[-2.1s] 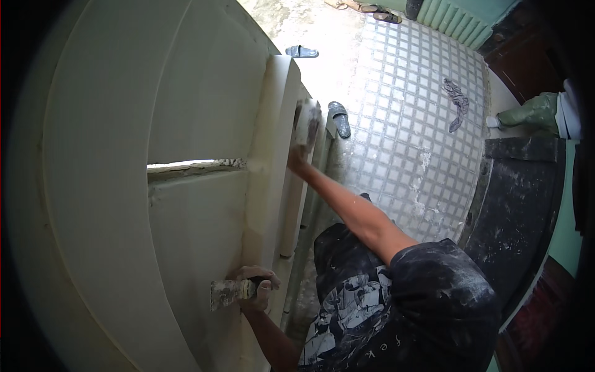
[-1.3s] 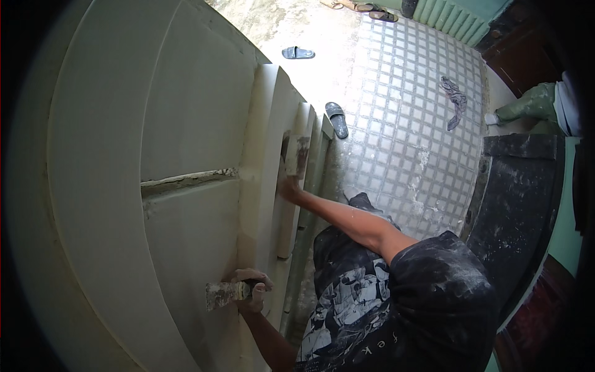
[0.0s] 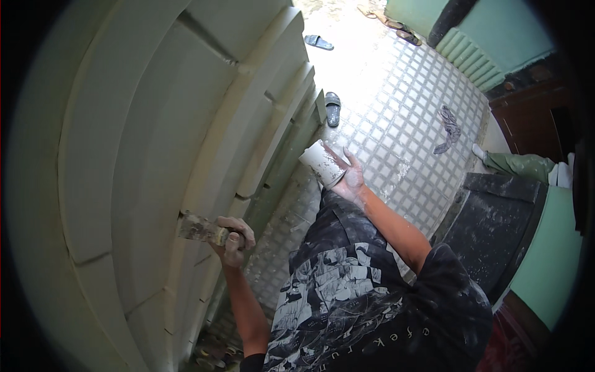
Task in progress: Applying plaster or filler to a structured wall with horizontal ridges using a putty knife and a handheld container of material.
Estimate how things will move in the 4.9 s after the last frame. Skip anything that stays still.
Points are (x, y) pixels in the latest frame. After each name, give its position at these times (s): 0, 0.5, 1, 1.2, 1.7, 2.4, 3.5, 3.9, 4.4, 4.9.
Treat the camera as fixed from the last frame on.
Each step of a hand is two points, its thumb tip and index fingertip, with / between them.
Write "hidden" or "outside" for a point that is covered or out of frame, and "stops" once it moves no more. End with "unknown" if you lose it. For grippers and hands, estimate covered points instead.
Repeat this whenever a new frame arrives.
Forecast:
putty knife: (209, 232) (308, 353) (300, 363) (296, 361) (274, 352) (241, 334) (244, 318) (246, 304) (276, 299) (233, 230)
curled dusty sandpaper sheet: (324, 164) (314, 299) (306, 345) (300, 344) (266, 336) (239, 318) (260, 322) (265, 311) (291, 282) (313, 232)
left hand: (234, 237)/(238, 229) (321, 344)/(317, 338) (312, 356)/(307, 350) (306, 354)/(302, 351) (276, 346)/(271, 345) (245, 330)/(240, 326) (253, 325)/(250, 318) (257, 311)/(248, 295) (278, 293)/(280, 284) (235, 225)/(236, 216)
right hand: (345, 149)/(320, 148) (309, 297)/(305, 292) (337, 349)/(325, 347) (304, 335)/(311, 330) (256, 325)/(258, 325) (235, 320)/(236, 310) (264, 332)/(265, 327) (276, 319)/(278, 314) (306, 289)/(301, 283) (306, 242)/(306, 234)

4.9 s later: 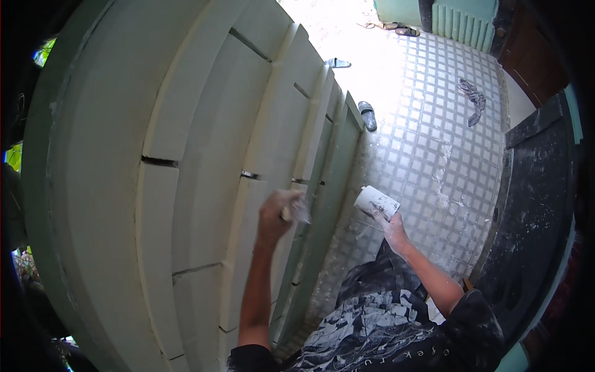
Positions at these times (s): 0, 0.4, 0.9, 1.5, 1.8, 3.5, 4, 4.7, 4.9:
putty knife: (295, 210) (262, 127) (252, 132) (262, 129) (269, 130) (265, 123) stops
curled dusty sandpaper sheet: (377, 204) (356, 172) (298, 114) (309, 107) (296, 128) (289, 220) (283, 226) (287, 177) (297, 162)
left hand: (296, 206)/(296, 192) (270, 133)/(271, 133) (266, 132)/(267, 131) (269, 129)/(270, 129) (273, 128)/(273, 126) (273, 125)/(276, 123) (272, 125)/(276, 125) (274, 127)/(275, 130) (274, 129)/(275, 133)
right hand: (372, 216)/(369, 209) (342, 184)/(348, 178) (279, 127)/(284, 116) (295, 117)/(293, 115) (277, 141)/(271, 141) (272, 238)/(272, 226) (264, 246)/(263, 240) (275, 178)/(279, 170) (288, 163)/(289, 157)

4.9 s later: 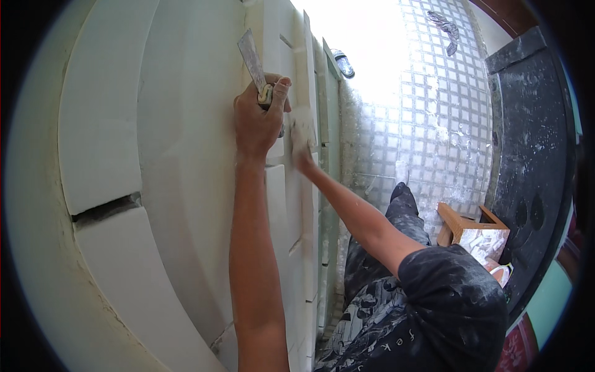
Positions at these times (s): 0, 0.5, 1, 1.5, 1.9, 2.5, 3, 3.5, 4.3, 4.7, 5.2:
putty knife: (260, 79) (263, 88) (271, 83) (274, 83) (364, 203) (369, 297) (400, 302) (380, 329) (329, 357) (332, 370) outside
curled dusty sandpaper sheet: (301, 128) (300, 81) (323, 161) (436, 200) (447, 194) (279, 249) (276, 277) (297, 366) outside (150, 367) (100, 155)
left hand: (285, 82)/(285, 90) (288, 83)/(287, 91) (291, 82)/(288, 90) (293, 80)/(289, 81) (366, 208)/(361, 203) (373, 292)/(376, 288) (400, 297)/(401, 292) (380, 325)/(379, 322) (332, 349)/(325, 351) (333, 360)/(320, 365) (312, 369)/(303, 367)
right hand: (291, 133)/(288, 125) (292, 88)/(291, 82) (324, 172)/(312, 162) (432, 205)/(432, 200) (442, 198)/(444, 191) (298, 254)/(270, 259) (295, 278)/(269, 286) (307, 360)/(297, 370) outside (191, 345)/(124, 364) (146, 138)/(94, 172)

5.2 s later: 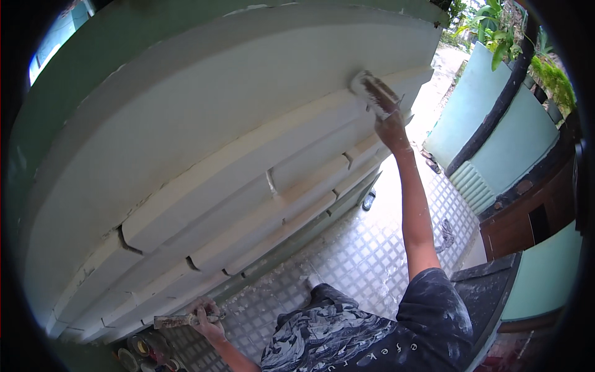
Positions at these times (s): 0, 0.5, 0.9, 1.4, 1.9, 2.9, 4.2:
putty knife: (183, 321) (203, 290) (272, 229) (331, 183) (347, 169) (393, 182) (343, 191)
curled dusty sandpaper sheet: (376, 94) (398, 92) (411, 76) (434, 77) (438, 92) (421, 105) (401, 140)
left hand: (200, 308)/(194, 299) (208, 262)/(207, 254) (292, 218)/(296, 217) (350, 183)/(353, 183) (364, 168)/(365, 168) (398, 176)/(397, 174) (331, 189)/(333, 170)
right hand: (382, 111)/(373, 92) (406, 101)/(399, 83) (412, 92)/(407, 75) (432, 87)/(433, 80) (435, 94)/(434, 93) (418, 115)/(418, 115) (400, 148)/(394, 137)

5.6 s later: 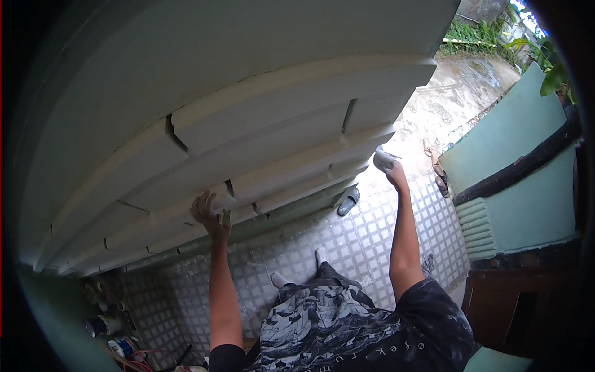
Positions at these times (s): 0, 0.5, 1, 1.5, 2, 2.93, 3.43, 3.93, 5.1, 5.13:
putty knife: (225, 218) (226, 217) (230, 215) (223, 232) (230, 300) (250, 281) (256, 282) (250, 280) (208, 314) (207, 316)
curled dusty sandpaper sheet: (386, 161) (309, 193) (388, 174) (352, 179) (341, 180) (376, 197) (375, 170) (358, 190) (252, 216) (249, 205)
left hand: (226, 208)/(211, 194) (229, 207)/(212, 196) (233, 206)/(212, 196) (227, 221)/(213, 206) (243, 295)/(235, 284) (261, 279)/(262, 271) (270, 277)/(269, 270) (267, 272)/(265, 268) (219, 308)/(217, 303) (216, 311)/(214, 306)
right hand: (383, 164)/(385, 157) (315, 202)/(301, 194) (385, 183)/(384, 167) (342, 194)/(337, 180) (332, 193)/(325, 177) (367, 195)/(364, 199) (371, 174)/(370, 177) (360, 185)/(359, 185) (271, 229)/(268, 226) (267, 229)/(263, 226)

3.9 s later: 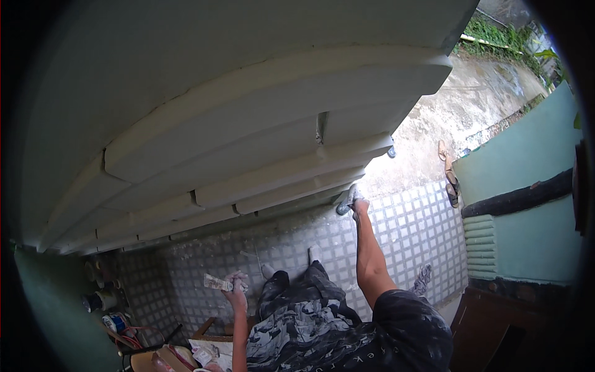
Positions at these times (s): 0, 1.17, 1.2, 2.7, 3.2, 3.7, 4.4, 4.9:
putty knife: (221, 284) (185, 307) (183, 308) (130, 297) (120, 293) (107, 293) (110, 304) (108, 310)
curled dusty sandpaper sheet: (354, 195) (237, 213) (235, 202) (96, 249) (77, 236) (64, 227) (61, 242) (62, 244)
left hand: (238, 278)/(237, 274) (194, 303)/(193, 298) (191, 305)/(190, 300) (134, 292)/(134, 291) (122, 288)/(122, 286) (109, 290)/(109, 289) (111, 301)/(111, 299) (108, 304)/(108, 303)
right hand: (356, 191)/(356, 190) (255, 229)/(253, 225) (252, 228)/(248, 224) (102, 249)/(102, 247) (86, 244)/(87, 243) (73, 231)/(73, 232) (63, 244)/(63, 244) (64, 246)/(65, 246)

